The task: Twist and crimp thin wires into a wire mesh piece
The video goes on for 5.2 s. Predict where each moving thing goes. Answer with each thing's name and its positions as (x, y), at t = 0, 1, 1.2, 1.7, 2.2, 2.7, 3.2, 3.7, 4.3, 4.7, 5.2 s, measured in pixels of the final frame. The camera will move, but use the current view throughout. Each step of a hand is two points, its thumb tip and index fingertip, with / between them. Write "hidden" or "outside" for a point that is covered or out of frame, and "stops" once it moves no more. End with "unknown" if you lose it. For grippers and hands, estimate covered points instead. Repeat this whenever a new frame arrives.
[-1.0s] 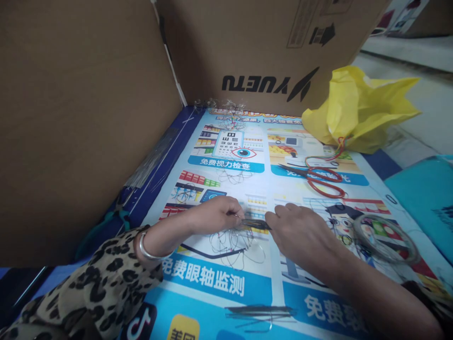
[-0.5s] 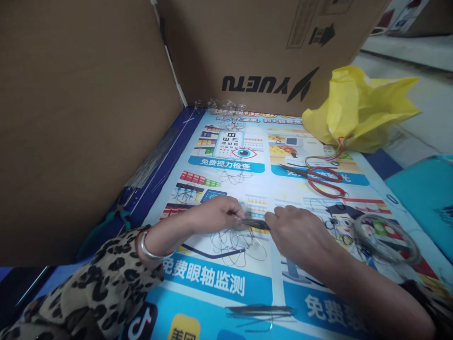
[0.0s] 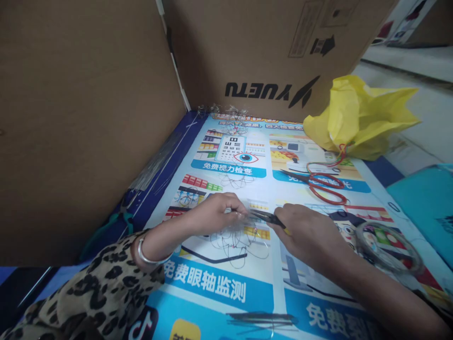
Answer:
right hand: (274, 223)/(279, 224) (275, 220)/(267, 203) (277, 221)/(274, 205) (281, 218)/(280, 213) (287, 216)/(278, 209) (286, 214)/(281, 216) (282, 214)/(279, 219) (282, 214)/(279, 218) (281, 213)/(278, 218) (281, 215)/(277, 218) (279, 217)/(277, 220)

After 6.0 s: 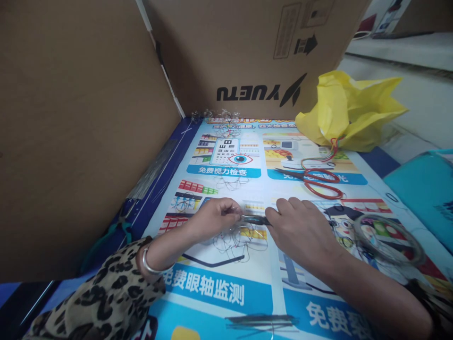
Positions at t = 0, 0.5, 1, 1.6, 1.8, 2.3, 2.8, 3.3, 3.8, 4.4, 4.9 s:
left hand: (239, 218)/(241, 219) (238, 217)/(242, 212) (241, 218)/(241, 209) (240, 221)/(239, 212) (241, 222)/(239, 213) (240, 223)/(239, 216) (241, 222)/(239, 216) (239, 221)/(236, 215) (238, 220)/(236, 214) stops

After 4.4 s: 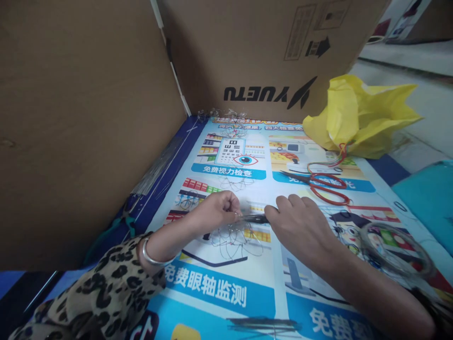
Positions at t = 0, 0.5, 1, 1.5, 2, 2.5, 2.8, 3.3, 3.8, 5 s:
right hand: (279, 214)/(276, 220) (276, 216)/(273, 219) (277, 218)/(273, 221) (264, 228)/(272, 234) (282, 221)/(278, 224) (285, 223)/(279, 225) (285, 222)/(278, 224) (282, 221)/(278, 223) (281, 217)/(278, 222) (278, 220)/(276, 224)

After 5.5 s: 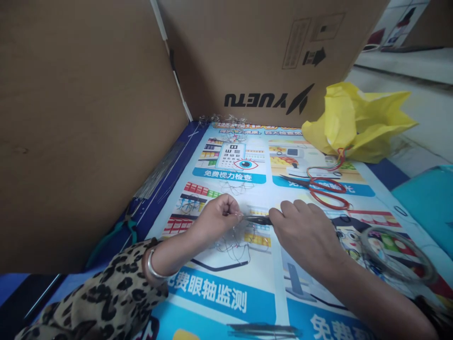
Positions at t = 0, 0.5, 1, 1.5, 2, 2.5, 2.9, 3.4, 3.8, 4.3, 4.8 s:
looped wire mesh piece: (234, 238) (237, 238) (236, 240) (235, 241) (236, 240) (238, 241) (238, 242) (233, 241) (236, 243) (235, 246) (236, 248)
left hand: (243, 216)/(236, 214) (244, 214)/(237, 213) (244, 214)/(237, 213) (245, 217)/(237, 214) (246, 218)/(239, 215) (246, 219)/(239, 216) (248, 219)/(239, 215) (246, 220)/(239, 215) (247, 221)/(245, 215) (247, 220)/(245, 226) (247, 224)/(244, 230)
right hand: (282, 218)/(280, 224) (282, 219)/(279, 223) (282, 221)/(277, 221) (282, 216)/(280, 222) (281, 217)/(282, 223) (282, 220)/(280, 224) (286, 223)/(280, 226) (285, 224)/(278, 225) (274, 226)/(274, 228) (268, 229)/(272, 234) (276, 230)/(275, 231)

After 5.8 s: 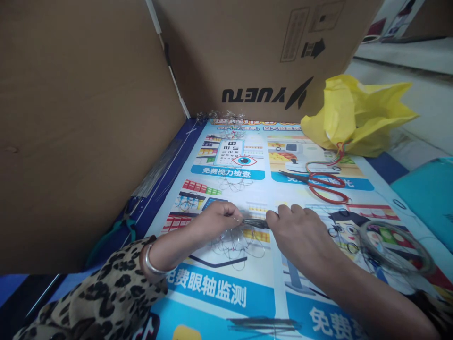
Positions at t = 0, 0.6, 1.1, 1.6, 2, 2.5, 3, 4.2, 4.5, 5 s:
right hand: (284, 223)/(277, 225) (282, 221)/(277, 224) (281, 223)/(277, 225) (280, 222)/(277, 226) (280, 221)/(275, 224) (279, 221)/(276, 225) (278, 220)/(275, 223) (278, 220)/(276, 224) (274, 217)/(273, 221) (273, 218)/(272, 222)

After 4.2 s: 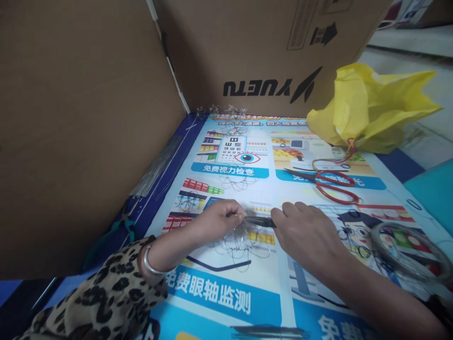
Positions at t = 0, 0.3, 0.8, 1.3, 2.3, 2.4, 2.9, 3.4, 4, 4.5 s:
left hand: (245, 216)/(244, 224) (245, 221)/(245, 230) (246, 228)/(245, 235) (247, 227)/(244, 235) (248, 223)/(245, 232) (247, 224)/(246, 233) (248, 225)/(245, 234) (247, 224)/(244, 234) (243, 221)/(246, 230) (240, 218)/(246, 223)
right hand: (284, 221)/(281, 225) (280, 218)/(278, 222) (278, 219)/(277, 224) (278, 224)/(276, 227) (273, 229)/(277, 230) (277, 226)/(278, 227) (281, 223)/(279, 225) (281, 224)/(278, 226) (277, 226)/(279, 228) (282, 219)/(283, 225)

